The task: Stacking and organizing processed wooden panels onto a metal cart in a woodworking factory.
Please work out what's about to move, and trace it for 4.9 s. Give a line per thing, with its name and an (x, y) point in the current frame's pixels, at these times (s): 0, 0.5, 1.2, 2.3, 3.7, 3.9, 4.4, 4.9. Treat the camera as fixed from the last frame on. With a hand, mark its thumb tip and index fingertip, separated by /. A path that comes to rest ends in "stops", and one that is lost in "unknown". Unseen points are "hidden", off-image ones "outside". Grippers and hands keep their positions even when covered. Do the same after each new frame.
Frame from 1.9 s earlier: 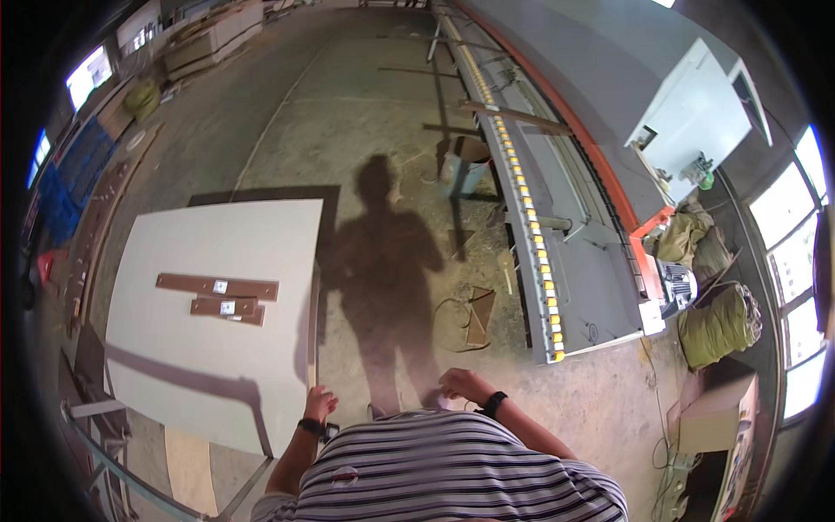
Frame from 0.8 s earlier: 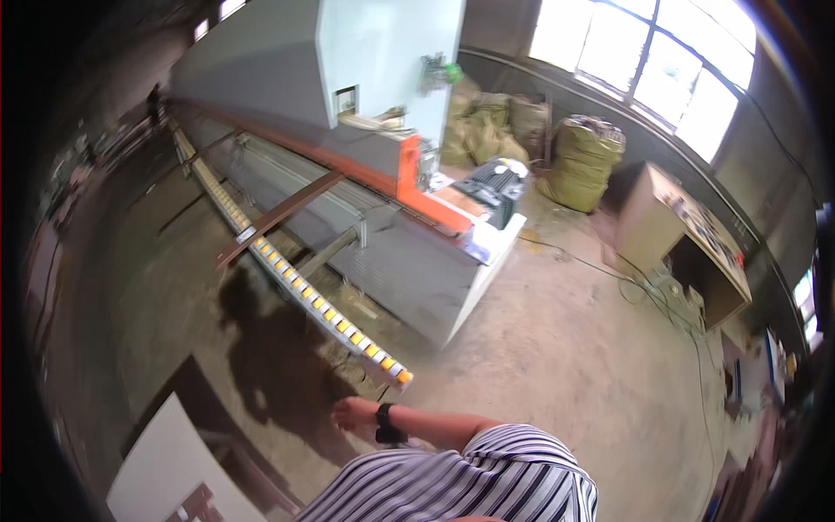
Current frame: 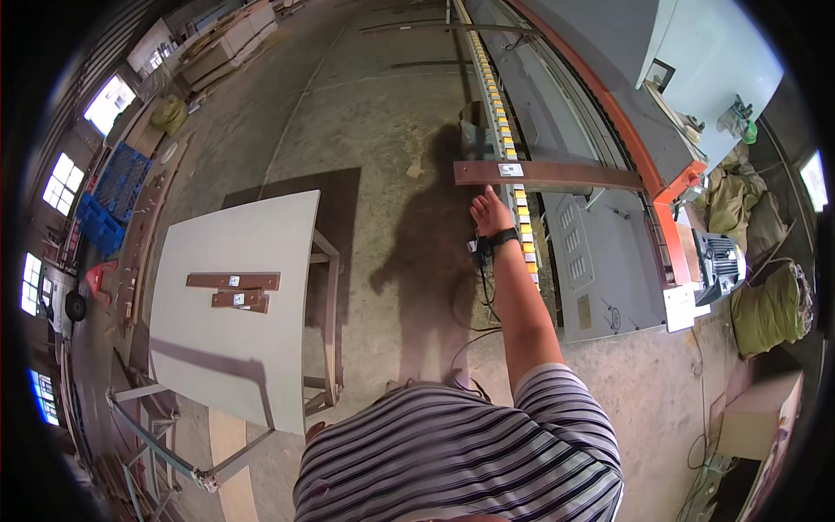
short brown wooden strip: (548, 175) (549, 259) (330, 353) (222, 317) stops
medium brown wooden strip with teal tag: (450, 26) (450, 26) (450, 26) (450, 26) (450, 26) (462, 183) (390, 310) (328, 351)
left hand: (323, 421)/(328, 429) (325, 376)/(330, 375) (277, 368)/(286, 363) (279, 338)/(282, 338) (330, 412)/(329, 413) (318, 415)/(323, 416) (326, 344)/(335, 337) (285, 352)/(295, 350)
right hand: (489, 188)/(482, 192) (451, 276)/(450, 279) (540, 265)/(536, 247) (444, 348)/(440, 346) (485, 206)/(478, 210) (496, 181)/(487, 187) (448, 295)/(441, 292) (545, 270)/(538, 246)

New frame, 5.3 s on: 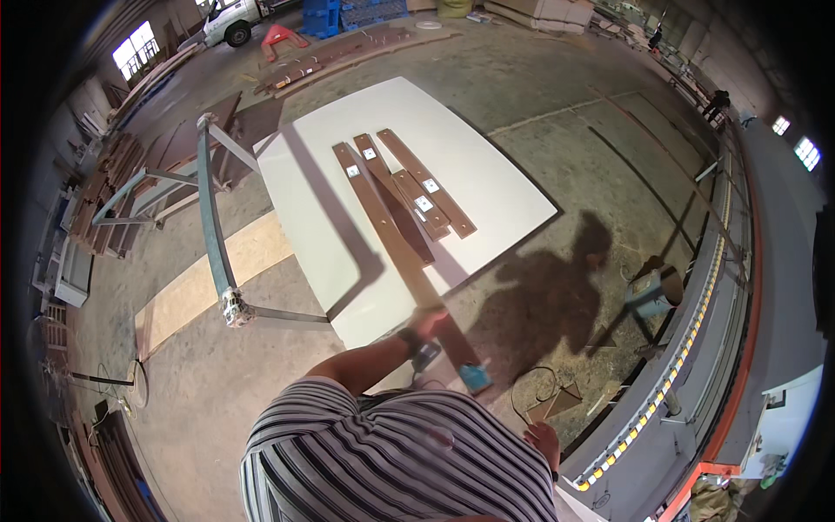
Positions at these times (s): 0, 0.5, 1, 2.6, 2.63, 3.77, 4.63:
medium brown wooden strip with teal tag: (402, 254) (395, 234) (384, 221) (373, 228) stops
long brown wooden strip: (672, 159) (672, 159) (672, 159) (672, 159) (672, 159) (563, 286) (394, 269)
left hand: (446, 308)/(444, 306) (423, 312)/(405, 287) (427, 293)/(396, 266) (329, 331)/(323, 324) (329, 330)/(323, 322) (418, 367)/(420, 362) (429, 291)/(429, 293)
right hand: (543, 429)/(536, 424) (544, 449)/(538, 447) (505, 484)/(508, 485) (550, 439)/(542, 439) (548, 439)/(540, 439) (640, 384)/(633, 377) (496, 406)/(487, 389)

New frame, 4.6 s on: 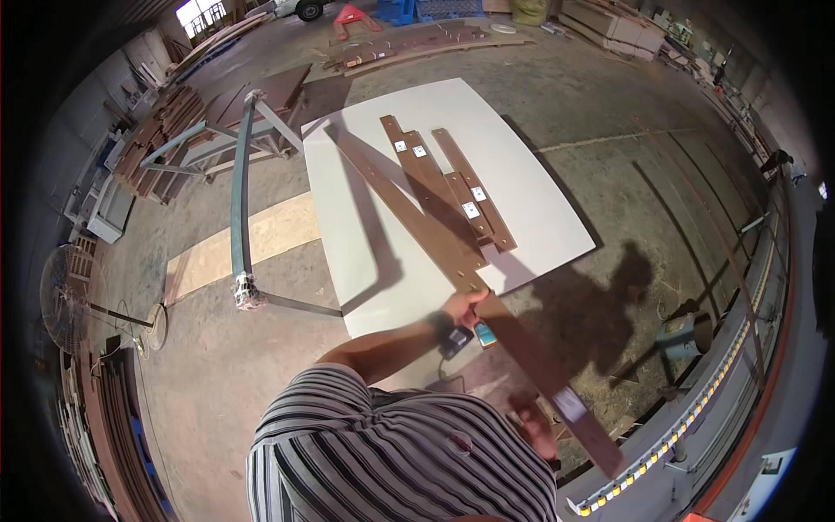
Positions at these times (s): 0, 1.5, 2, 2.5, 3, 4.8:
long brown wooden strip: (450, 265) (358, 223) (366, 222) stops
long brown wooden strip: (718, 222) (718, 222) (718, 222) (629, 286) (520, 312) (392, 223)
left hand: (482, 293)/(482, 295) (400, 351)/(398, 349) (404, 346)/(404, 348) (430, 356)/(428, 354) (523, 324)/(524, 326) (415, 336)/(412, 335)
right hand: (529, 417)/(523, 399) (567, 431)/(558, 431) (615, 409)/(606, 408) (682, 399)/(674, 388) (604, 430)/(604, 415) (560, 438)/(555, 433)

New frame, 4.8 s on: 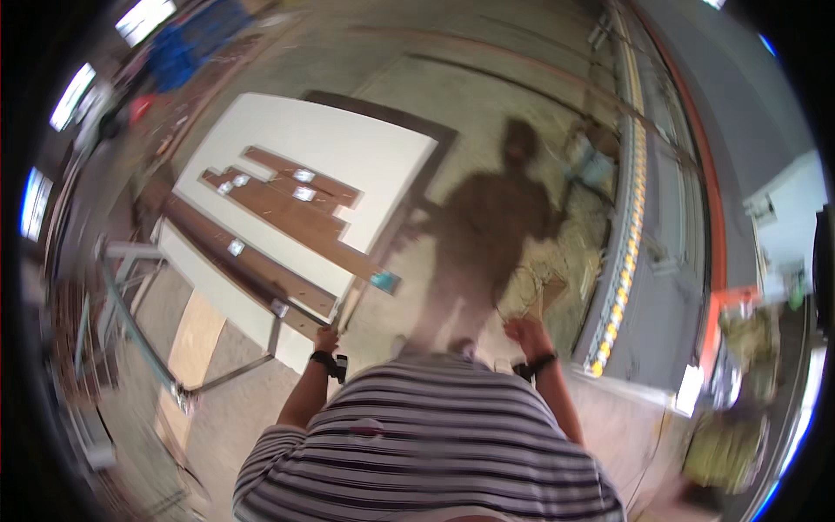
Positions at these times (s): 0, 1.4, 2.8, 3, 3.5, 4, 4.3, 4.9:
long brown wooden strip: (522, 55) (522, 55) (372, 265) (344, 263) (289, 260) (228, 272) (217, 296) (216, 292)
left hand: (340, 328)/(337, 329) (347, 331)/(347, 336) (381, 256)/(383, 256) (342, 255)/(345, 259) (328, 248)/(334, 249) (302, 299)/(306, 297) (310, 343)/(313, 344) (295, 374)/(294, 375)
right hand: (522, 320)/(513, 320) (621, 246)/(599, 224) (580, 303)/(568, 296) (606, 302)/(594, 293) (525, 304)/(519, 284) (494, 337)/(488, 334) (500, 342)/(495, 339) (524, 306)/(522, 309)

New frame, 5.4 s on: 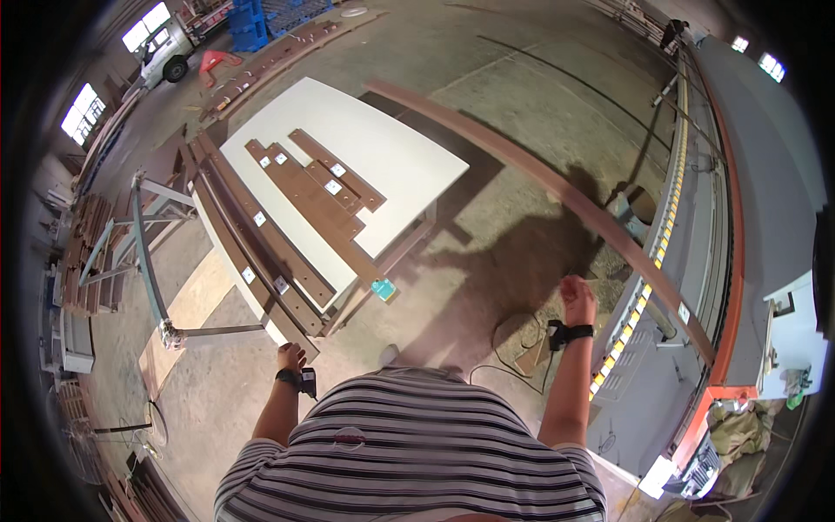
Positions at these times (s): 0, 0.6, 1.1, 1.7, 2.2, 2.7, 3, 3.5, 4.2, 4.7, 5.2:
long brown wooden strip with teal tag: (568, 193) (516, 237) (401, 294) (306, 263) (259, 231) (238, 252) (239, 244) stops
long brown wooden strip: hidden (430, 43) (430, 43) (430, 43) (430, 43) (430, 43) (430, 43) (430, 43) (430, 43) (512, 174) (407, 204)
left hand: (297, 343)/(294, 342) (336, 302)/(342, 302) (366, 274)/(371, 274) (306, 241)/(314, 245) (348, 283)/(351, 285) (317, 336)/(311, 339) (322, 346)/(320, 345) (332, 330)/(331, 332) (334, 328)/(334, 330) (335, 321)/(338, 325) (374, 268)/(381, 271)
right hand: (583, 282)/(577, 279) (609, 303)/(601, 299) (570, 366)/(569, 350) (660, 430)/(670, 391) (485, 355)/(482, 342) (489, 342)/(480, 341) (484, 342)/(473, 345) (486, 351)/(477, 352) (528, 321)/(522, 321) (604, 258)/(625, 243) (569, 312)/(586, 294)

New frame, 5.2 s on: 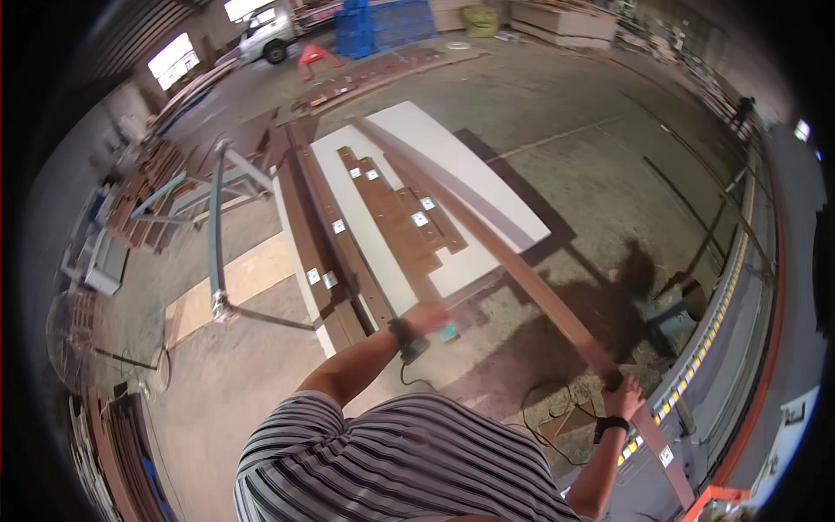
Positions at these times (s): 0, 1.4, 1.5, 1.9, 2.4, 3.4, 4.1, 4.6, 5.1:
long brown wooden strip: (515, 268) (459, 364) (459, 366) (437, 350) (372, 288) (360, 275) stops
long brown wooden strip: (705, 163) (705, 163) (705, 163) (705, 163) (705, 163) (705, 163) (608, 310) (521, 369) (536, 387)
left hand: (442, 308)/(447, 312) (378, 251)/(385, 261) (382, 255)/(389, 265) (370, 258)/(372, 262) (387, 313)/(383, 315) (384, 337)/(387, 342) (378, 342)/(381, 344) (447, 310)/(455, 317) (387, 284)/(379, 277)
right hand: (609, 389)/(628, 375) outside/(605, 511) outside/(606, 513) (594, 520)/(603, 504) (500, 480)/(506, 478) (594, 395)/(590, 391) (661, 374)/(650, 364) (546, 403)/(547, 397) (675, 515)/(695, 477)

